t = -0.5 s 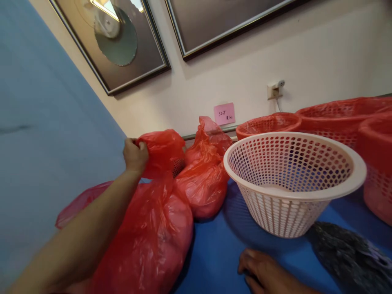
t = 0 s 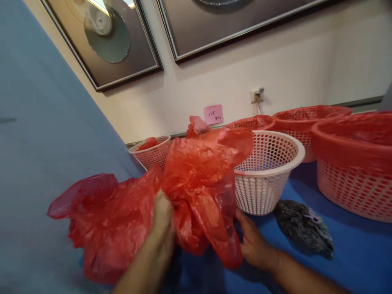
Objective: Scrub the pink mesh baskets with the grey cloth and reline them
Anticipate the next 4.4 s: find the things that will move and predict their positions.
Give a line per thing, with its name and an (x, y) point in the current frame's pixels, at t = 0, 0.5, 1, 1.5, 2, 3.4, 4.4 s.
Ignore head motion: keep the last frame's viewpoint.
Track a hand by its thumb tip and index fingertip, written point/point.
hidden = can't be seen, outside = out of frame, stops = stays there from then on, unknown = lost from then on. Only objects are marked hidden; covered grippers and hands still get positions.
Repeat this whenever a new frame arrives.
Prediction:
red plastic liner bag: (182, 170) (223, 201) (197, 204) (170, 126) (251, 147) (239, 136) (253, 141)
right hand: (223, 243)/(220, 213) (234, 217)/(234, 198) (264, 232)/(259, 220) (294, 149)/(299, 119) (293, 137)/(292, 107) (298, 143)/(284, 142) (289, 136)/(286, 139)

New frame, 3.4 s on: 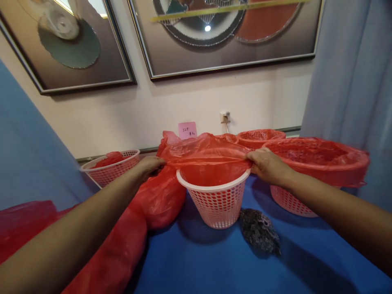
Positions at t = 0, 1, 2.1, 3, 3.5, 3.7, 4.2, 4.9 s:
red plastic liner bag: (208, 158) (218, 163) (213, 163) (213, 170) (214, 169) (212, 170) (213, 174) (212, 175)
left hand: (172, 161)/(167, 162) (206, 175)/(206, 170) (193, 186)/(195, 178) (193, 189)/(195, 179) (182, 171)/(174, 164) (181, 173)/(176, 176) (178, 183)/(176, 185) (175, 182)/(175, 177)
right hand: (252, 164)/(243, 163) (243, 159)/(242, 161) (253, 174)/(253, 174) (254, 180)/(244, 179) (217, 198)/(213, 189) (222, 195)/(224, 189) (235, 194)/(241, 187) (235, 193)/(243, 187)

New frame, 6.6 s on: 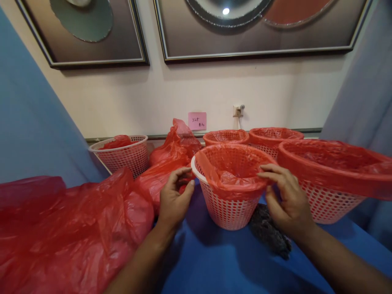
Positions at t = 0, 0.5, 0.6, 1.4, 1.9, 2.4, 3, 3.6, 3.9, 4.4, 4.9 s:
pink mesh basket: (230, 193) (231, 191) (230, 192) (235, 192) (235, 194) (237, 194) (240, 194) (239, 189) (239, 189) (237, 190) (232, 185)
red plastic liner bag: (233, 171) (232, 169) (232, 170) (239, 170) (240, 171) (239, 174) (241, 176) (240, 171) (240, 171) (236, 174) (231, 170)
left hand: (197, 183)/(194, 172) (201, 188)/(202, 191) (199, 191)/(200, 193) (197, 174)/(193, 172) (193, 174)/(197, 176) (210, 192)/(204, 195) (194, 170)/(189, 161) (216, 190)/(216, 171) (207, 175)/(203, 156) (205, 146)/(214, 150) (205, 165)/(196, 149)
right hand: (268, 189)/(257, 177) (245, 198)/(242, 183) (244, 200)/(240, 184) (237, 212)/(226, 198) (242, 201)/(234, 198) (248, 205)/(246, 204) (269, 210)/(270, 195) (273, 193)/(270, 175) (286, 178)/(285, 158) (273, 159)/(271, 151) unknown

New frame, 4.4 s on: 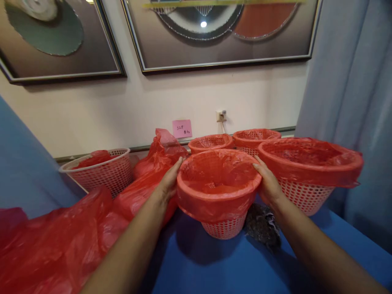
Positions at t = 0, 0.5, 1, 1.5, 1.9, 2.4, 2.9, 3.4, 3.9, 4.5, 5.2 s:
pink mesh basket: (220, 198) (214, 194) (217, 187) (216, 186) (238, 164) (255, 160) (247, 158) (252, 170) (253, 177) stops
red plastic liner bag: (219, 181) (212, 179) (214, 173) (214, 172) (234, 147) (253, 142) (245, 141) (251, 155) (253, 162) stops
large pink basket with red liner: (307, 174) (307, 174) (300, 170) (350, 189) (374, 198) (374, 198) (374, 201) (374, 201) (374, 201) hidden hidden
grey cloth: (263, 226) (263, 226) (263, 226) (263, 226) (263, 226) (263, 226) (258, 215) (230, 233) (235, 238) (206, 240) (209, 243)
left hand: (186, 157)/(196, 159) (185, 177)/(176, 161) (201, 194)/(200, 177) (204, 192)/(204, 187) (221, 159)/(221, 156) (242, 154)/(242, 150) (232, 153)/(233, 149) (243, 166)/(245, 164) (232, 197)/(233, 183) (202, 242)/(203, 219) unknown

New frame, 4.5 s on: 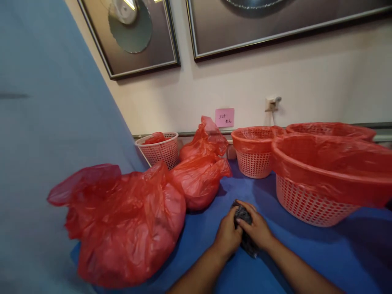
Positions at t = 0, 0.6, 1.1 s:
right hand: (240, 216)/(239, 200) (246, 215)/(243, 206) (246, 217)/(243, 207)

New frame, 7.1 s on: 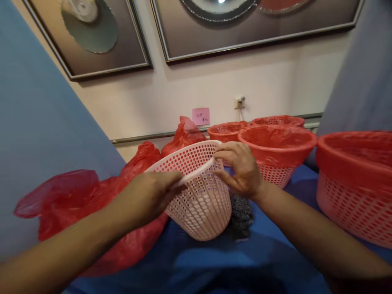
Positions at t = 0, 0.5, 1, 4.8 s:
grey cloth: (241, 216) (232, 213) (294, 210) hidden
pink mesh basket: (196, 192) (184, 145) (231, 199) hidden
filled red plastic bag: hidden (196, 190) (196, 190) (138, 166)
left hand: (184, 187)/(180, 191) (146, 149)/(142, 152) (196, 219)/(195, 222) (134, 170)/(131, 160)
right hand: (218, 170)/(217, 160) (237, 220)/(228, 206) (294, 226)/(295, 203) unknown

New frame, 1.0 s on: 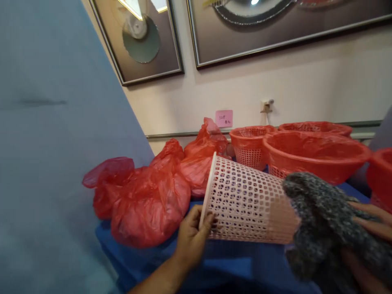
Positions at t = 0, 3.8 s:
filled red plastic bag: (196, 175) (168, 159)
left hand: (215, 214)/(213, 217) (163, 161)/(161, 151)

